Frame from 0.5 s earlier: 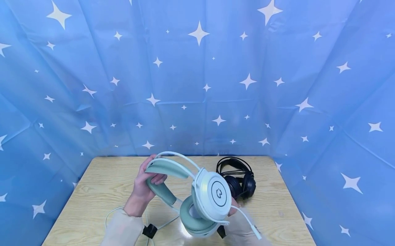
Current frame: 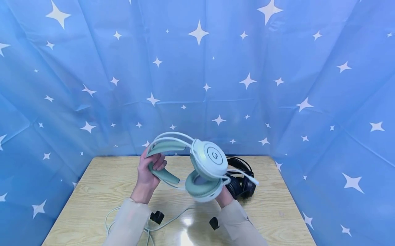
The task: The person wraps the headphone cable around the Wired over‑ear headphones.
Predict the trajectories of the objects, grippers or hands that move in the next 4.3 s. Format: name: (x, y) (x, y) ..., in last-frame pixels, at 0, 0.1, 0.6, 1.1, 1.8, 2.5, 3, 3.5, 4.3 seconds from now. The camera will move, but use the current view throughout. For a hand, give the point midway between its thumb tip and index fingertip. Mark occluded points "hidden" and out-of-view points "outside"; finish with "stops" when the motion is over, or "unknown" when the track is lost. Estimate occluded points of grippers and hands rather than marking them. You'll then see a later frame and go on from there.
mint green wired headphones: (190, 168) (191, 163) (188, 149) (183, 143) (184, 146) (179, 153) (180, 156) (179, 161) (176, 163)
left hand: (162, 153) (162, 150) (161, 146) (157, 145) (161, 147) (162, 154) (162, 155) (165, 159) (163, 161)

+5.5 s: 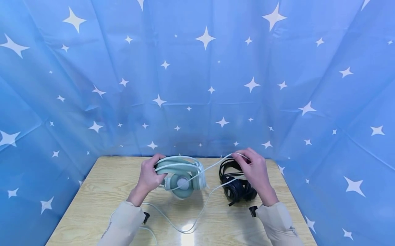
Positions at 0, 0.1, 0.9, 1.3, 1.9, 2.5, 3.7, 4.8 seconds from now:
mint green wired headphones: (181, 175) (182, 176) (183, 182) (184, 183) (183, 182) (183, 185) (191, 181) (193, 166)
right hand: (239, 156) (239, 155) (231, 151) (225, 153) (222, 159) (223, 162) (211, 175) unknown

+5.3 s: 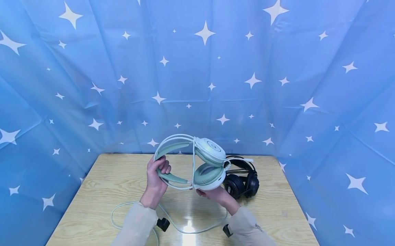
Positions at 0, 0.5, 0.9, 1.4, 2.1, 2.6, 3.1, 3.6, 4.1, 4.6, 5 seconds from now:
mint green wired headphones: (193, 163) (188, 159) (187, 159) (185, 161) (184, 161) (184, 163) (182, 164) (184, 170) (184, 173) (185, 176) (185, 177)
left hand: (167, 159) (165, 158) (166, 157) (172, 159) (171, 160) (172, 161) (170, 162) (174, 164) (174, 166) (177, 166) (178, 167)
right hand: (199, 188) (196, 191) (197, 193) (198, 194) (203, 188) (210, 185) (215, 179) (223, 176) (236, 168) (238, 160) (237, 160)

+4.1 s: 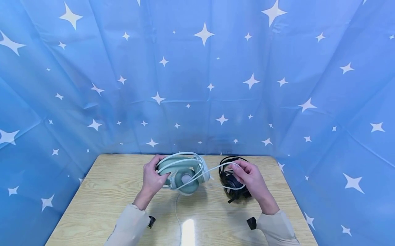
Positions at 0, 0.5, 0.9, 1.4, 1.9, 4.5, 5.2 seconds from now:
mint green wired headphones: (184, 173) (185, 175) (185, 176) (186, 181) (188, 188) (196, 162) (185, 152)
left hand: (174, 165) (177, 166) (177, 167) (177, 167) (175, 170) (170, 158) (160, 156)
right hand: (235, 167) (237, 160) (236, 160) (234, 156) (226, 158) unknown

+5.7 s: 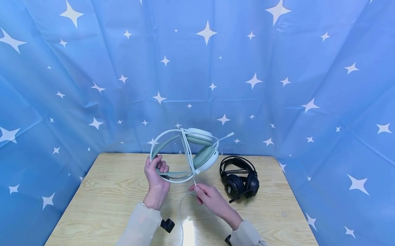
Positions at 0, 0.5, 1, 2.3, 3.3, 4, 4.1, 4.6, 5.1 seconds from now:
mint green wired headphones: (187, 154) (188, 154) (187, 155) (185, 165) (185, 175) (186, 183) (186, 183) (185, 187) (188, 195)
left hand: (164, 157) (164, 158) (165, 157) (176, 164) (175, 167) (178, 171) (177, 171) (174, 171) (176, 177)
right hand: (196, 190) (195, 191) (195, 193) (215, 175) (228, 165) (227, 165) (227, 164) (228, 163) (218, 166)

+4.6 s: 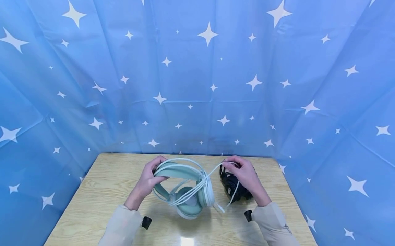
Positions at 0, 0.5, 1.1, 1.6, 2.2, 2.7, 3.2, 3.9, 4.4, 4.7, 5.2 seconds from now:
mint green wired headphones: (186, 187) (189, 196) (194, 197) (198, 190) (196, 174) (197, 170) (195, 166) (191, 165) (188, 166) stops
left hand: (175, 171) (176, 177) (172, 173) (175, 170) (171, 165) (171, 163) (170, 161) (172, 161) (177, 162) (179, 164) (180, 166)
right hand: (228, 164) (219, 167) (213, 173) (214, 178) (204, 188) (196, 193) (194, 194) (192, 200) (196, 200) (199, 196) (205, 190)

